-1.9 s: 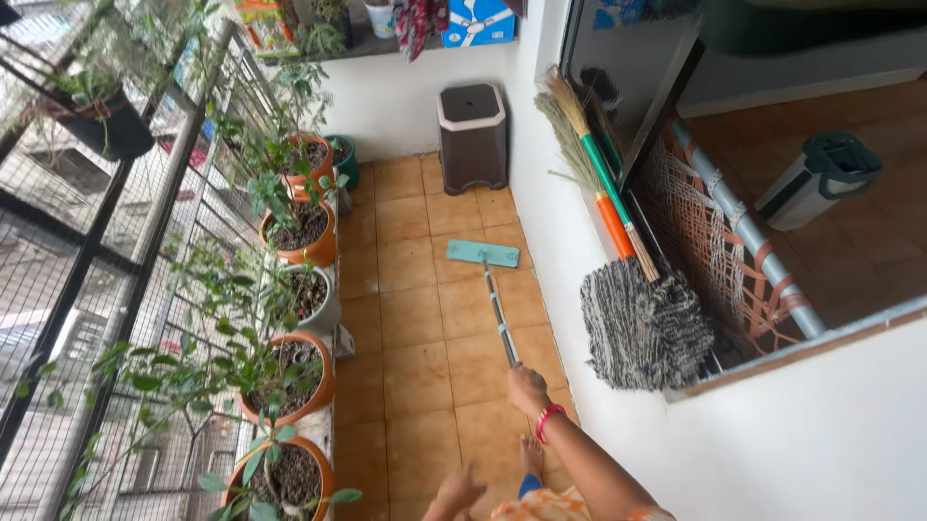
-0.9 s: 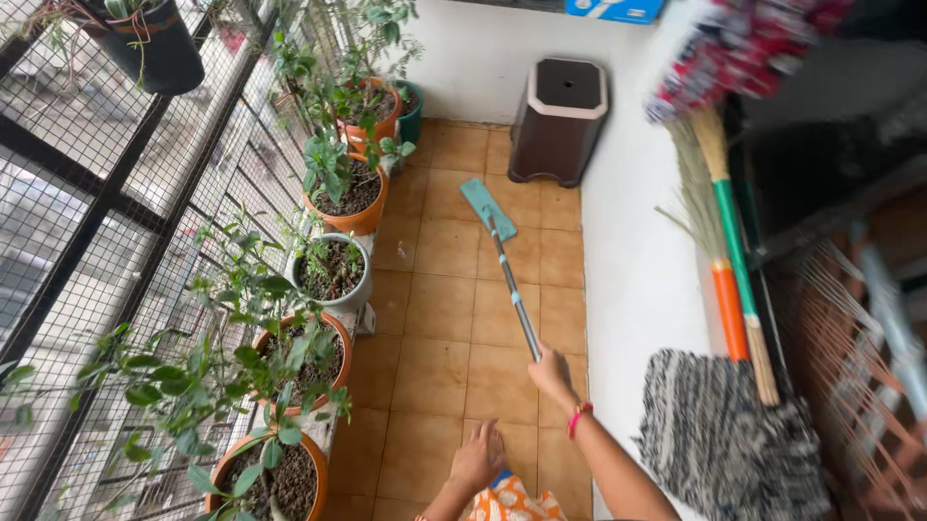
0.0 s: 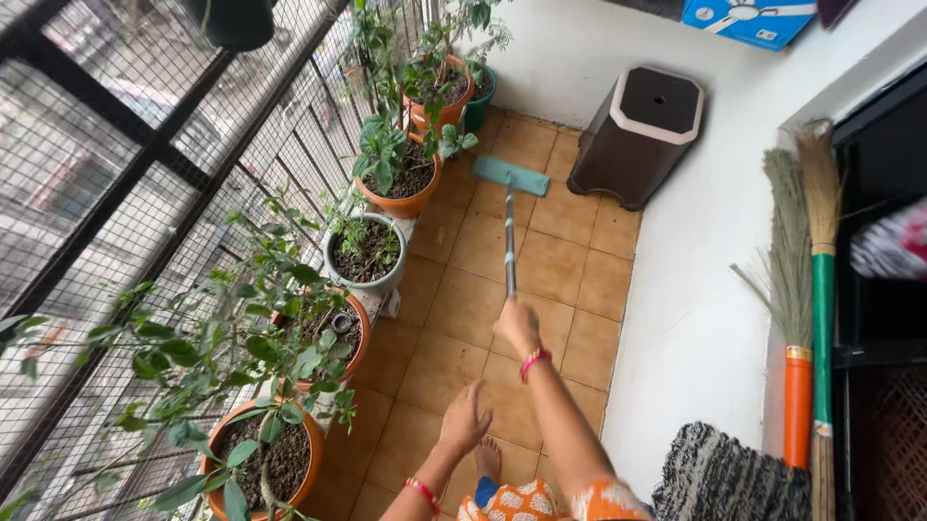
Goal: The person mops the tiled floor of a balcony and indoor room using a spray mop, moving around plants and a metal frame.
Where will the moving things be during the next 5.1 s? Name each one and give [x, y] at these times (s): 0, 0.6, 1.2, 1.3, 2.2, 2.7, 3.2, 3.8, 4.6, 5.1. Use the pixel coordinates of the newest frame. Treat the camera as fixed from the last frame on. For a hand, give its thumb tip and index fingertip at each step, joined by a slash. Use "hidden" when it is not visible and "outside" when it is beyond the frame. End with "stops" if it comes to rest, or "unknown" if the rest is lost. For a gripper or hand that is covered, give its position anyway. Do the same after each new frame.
teal flat mop with metal handle: [510, 226] [474, 403] [451, 285] [450, 275] [428, 349] [429, 402] [467, 508] outside outside outside
left hand: [491, 414]/[482, 381] outside [460, 389]/[453, 352] [445, 403]/[436, 360] [451, 468]/[445, 418] [451, 505]/[459, 477] outside outside outside outside
right hand: [503, 320]/[514, 305] outside [461, 375]/[467, 362] [460, 355]/[465, 344] [449, 454]/[452, 435] outside/[448, 505] outside outside outside outside

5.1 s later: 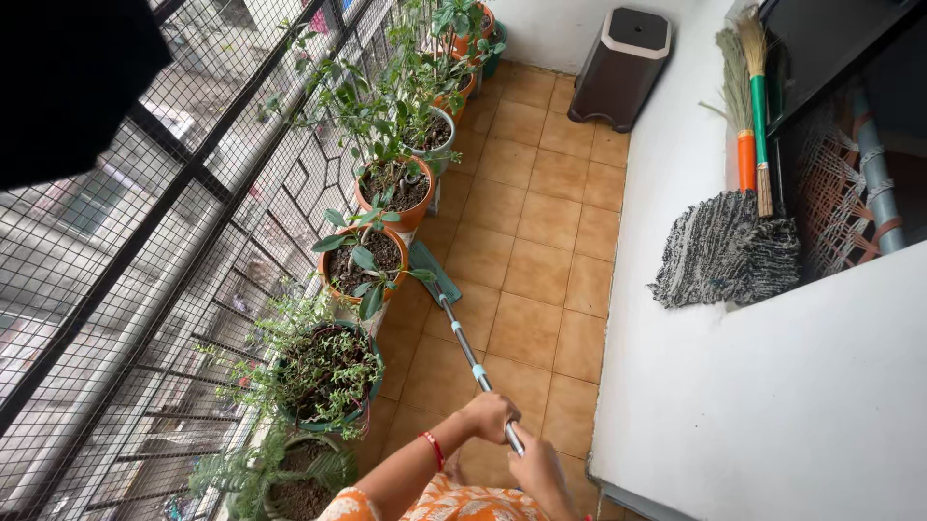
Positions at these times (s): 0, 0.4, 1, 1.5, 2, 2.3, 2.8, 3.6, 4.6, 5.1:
teal flat mop with metal handle: [456, 329] [441, 331] [456, 426] [460, 476] [473, 479] [539, 456] [640, 479] [648, 342] [593, 433] [585, 324]
left hand: [513, 437]/[505, 428] [482, 417]/[478, 409] [543, 509]/[529, 510] outside outside outside outside [659, 490]/[666, 468] outside [619, 515]/[618, 498]
right hand: [512, 452]/[513, 421] [479, 438]/[479, 411] outside/[536, 516] outside outside outside outside [648, 430]/[656, 424] outside [591, 420]/[596, 403]

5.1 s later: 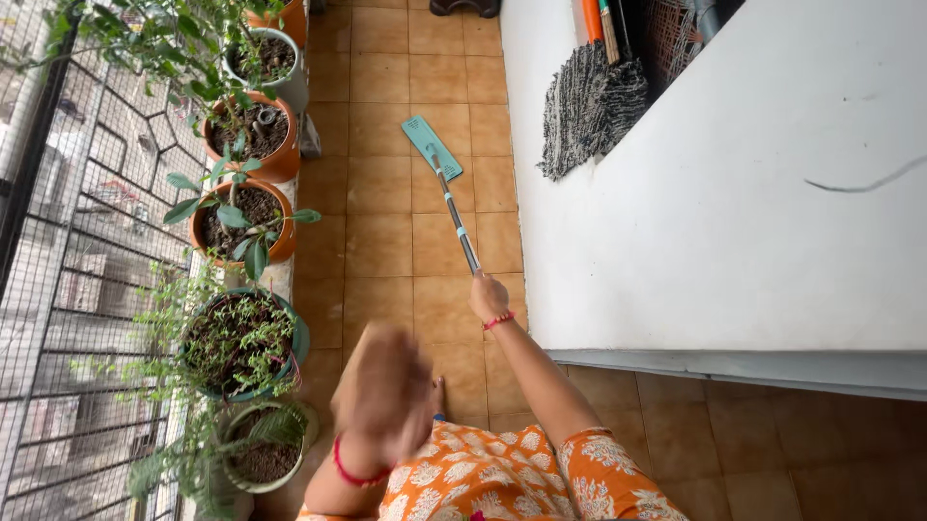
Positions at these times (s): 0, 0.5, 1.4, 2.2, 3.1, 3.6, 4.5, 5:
teal flat mop with metal handle: [450, 201] [488, 302] [516, 375] [467, 433] [478, 460] [391, 448] [453, 468] [464, 496]
left hand: [436, 337]/[434, 324] [521, 375]/[507, 342] [592, 482]/[591, 468] [577, 502]/[572, 486] [599, 469]/[592, 464] [503, 442]/[491, 436] [584, 453]/[575, 450] [577, 436]/[573, 442]
right hand: [476, 289]/[480, 273] [534, 406]/[533, 382] [598, 501]/[598, 488] outside/[581, 517] [629, 499]/[607, 477] [506, 452]/[501, 447] [593, 459]/[570, 444] [596, 449]/[568, 439]

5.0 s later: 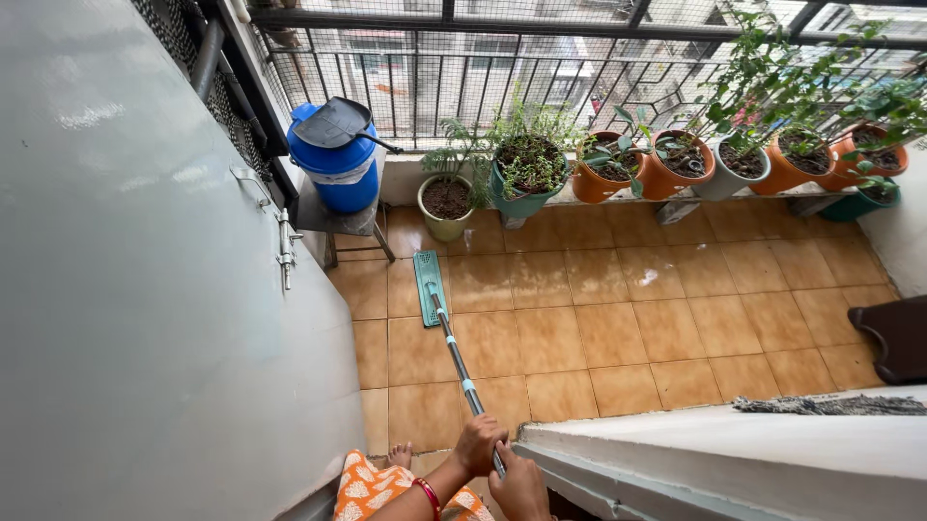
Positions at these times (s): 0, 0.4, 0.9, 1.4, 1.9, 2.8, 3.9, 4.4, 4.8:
teal flat mop with metal handle: [452, 343] [436, 298] [429, 297] [435, 351] [410, 365] [375, 303] [402, 486] [386, 493] outside
left hand: [505, 449]/[499, 445] [468, 397]/[467, 393] [472, 372]/[467, 372] [480, 456]/[480, 453] [463, 484]/[465, 470] [422, 400]/[415, 395] outside outside outside
right hand: [495, 470]/[498, 443] [457, 405]/[461, 392] [461, 397]/[464, 385] [478, 477]/[480, 464] [448, 489]/[457, 459] [414, 422]/[412, 395] outside outside outside

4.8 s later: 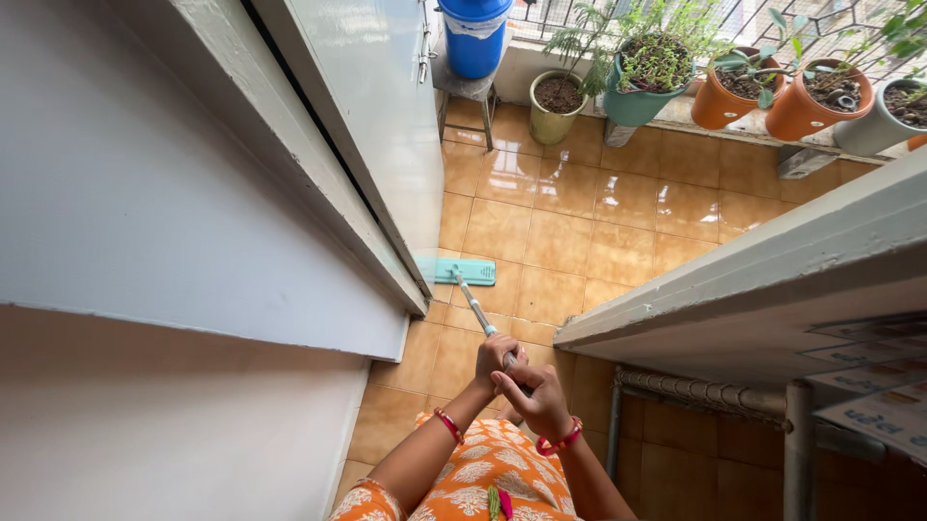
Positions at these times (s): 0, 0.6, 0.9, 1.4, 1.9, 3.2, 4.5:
teal flat mop with metal handle: [475, 305] [477, 334] [515, 347] [567, 334] [571, 286] [513, 400] [591, 209]
left hand: [524, 352]/[512, 356] [496, 362]/[487, 350] [537, 373]/[524, 360] [580, 363]/[568, 356] [567, 355]/[582, 327] [551, 484]/[546, 475] [552, 299]/[560, 292]
right hand: [498, 377]/[503, 390] [467, 417]/[479, 433] [520, 424]/[535, 446] [563, 418]/[577, 440] [553, 372]/[548, 368] [522, 487]/[522, 504] [535, 270]/[540, 279]

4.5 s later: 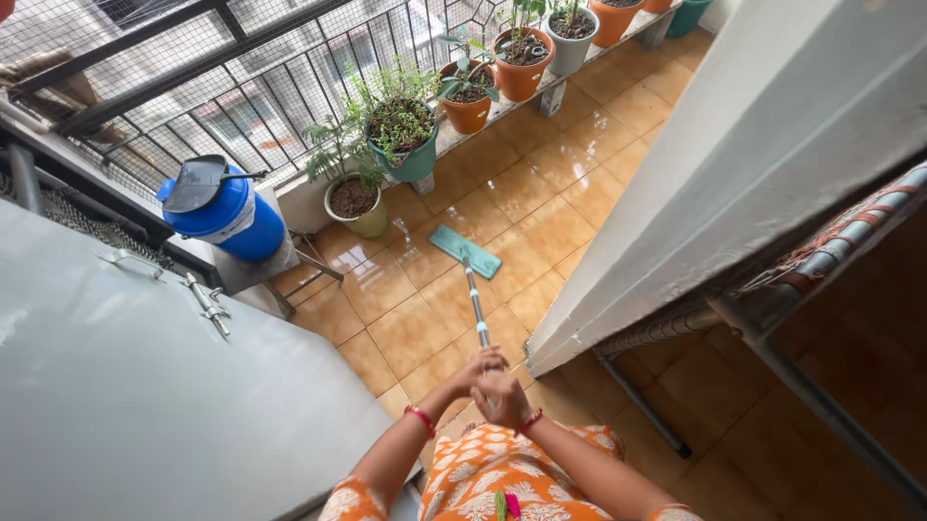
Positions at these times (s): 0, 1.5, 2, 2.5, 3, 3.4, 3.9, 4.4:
teal flat mop with metal handle: [475, 295] [505, 335] [520, 342] [502, 385] [490, 454] outside outside outside
left hand: [506, 388]/[507, 375] [552, 386]/[538, 361] [544, 381]/[532, 382] [551, 406]/[543, 404] [523, 443]/[521, 442] [572, 510]/[568, 488] outside outside
right hand: [475, 389]/[485, 393] [493, 451]/[509, 461] [506, 408]/[504, 422] [559, 402]/[532, 413] [575, 429]/[539, 437] outside outside unknown

